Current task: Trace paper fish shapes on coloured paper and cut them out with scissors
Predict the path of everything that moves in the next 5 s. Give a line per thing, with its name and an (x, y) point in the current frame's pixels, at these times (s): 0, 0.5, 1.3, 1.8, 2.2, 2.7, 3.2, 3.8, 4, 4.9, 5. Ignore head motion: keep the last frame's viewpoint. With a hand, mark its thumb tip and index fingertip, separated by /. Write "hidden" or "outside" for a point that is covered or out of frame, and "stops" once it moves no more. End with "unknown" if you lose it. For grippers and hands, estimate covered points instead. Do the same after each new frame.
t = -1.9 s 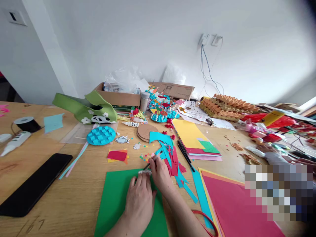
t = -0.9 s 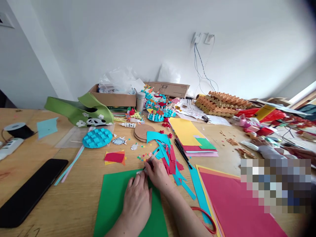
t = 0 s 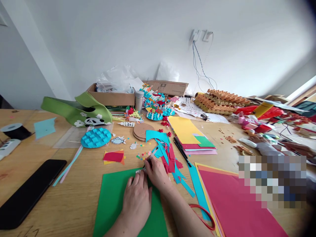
pen with black grip: (151, 157) (151, 157) (151, 157) (154, 160) (156, 160) stops

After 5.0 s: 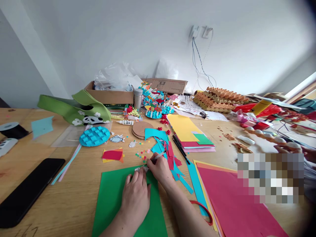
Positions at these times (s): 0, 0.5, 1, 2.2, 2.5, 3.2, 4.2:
left hand: (146, 183)/(146, 169) (146, 183)/(146, 170) (146, 182)/(146, 170) (149, 179)/(149, 169) (148, 179)/(149, 169) (149, 178)/(149, 169) (149, 176)/(150, 170)

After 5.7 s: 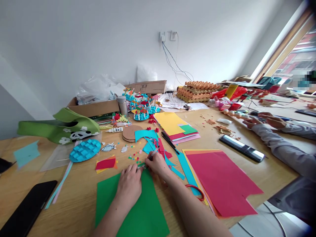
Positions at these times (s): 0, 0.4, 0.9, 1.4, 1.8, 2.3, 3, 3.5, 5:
pen with black grip: (152, 156) (152, 156) (151, 157) (151, 158) (151, 159) (151, 158) (151, 158) (150, 150) (149, 168)
right hand: (148, 161)/(147, 162) (148, 161)/(147, 162) (148, 162)/(148, 163) (147, 163)/(147, 164) (147, 163)/(147, 164) (148, 164)/(147, 164) (148, 164)/(148, 165) (147, 156)/(149, 156) (142, 171)/(143, 173)

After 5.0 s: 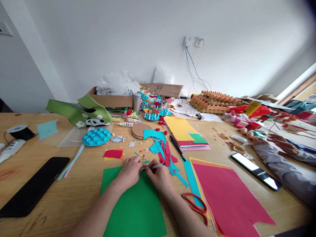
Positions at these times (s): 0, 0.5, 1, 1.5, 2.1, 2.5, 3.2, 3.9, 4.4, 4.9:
pen with black grip: (155, 167) (154, 166) (157, 164) (157, 166) (158, 164) (160, 162) stops
right hand: (147, 168)/(148, 170) (148, 168)/(148, 169) (149, 166)/(150, 168) (149, 166)/(150, 169) (150, 166)/(151, 168) (151, 165)/(152, 167) (152, 163)/(153, 166) stops

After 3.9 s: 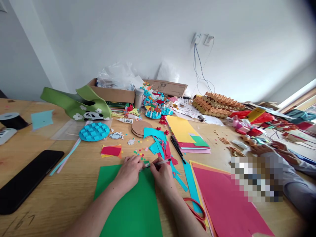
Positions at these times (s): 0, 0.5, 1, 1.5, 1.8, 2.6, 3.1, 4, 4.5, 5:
pen with black grip: (161, 163) (161, 162) (161, 162) (162, 162) (162, 161) (162, 161) (162, 162) (163, 162) (158, 167) (155, 167)
left hand: (139, 167)/(143, 171) (141, 167)/(147, 167) (141, 167)/(147, 168) (142, 168)/(147, 167) (142, 167)/(148, 167) (142, 168)/(148, 167) (142, 168)/(148, 167) (141, 167)/(148, 167) (138, 167)/(146, 166) (138, 167)/(146, 165)
right hand: (152, 164)/(153, 167) (153, 164)/(154, 167) (154, 164)/(155, 167) (155, 164)/(155, 167) (155, 164)/(156, 167) (156, 164)/(156, 166) (155, 163)/(155, 165) (156, 163)/(157, 165) (150, 166)/(150, 170) (147, 168)/(147, 171)

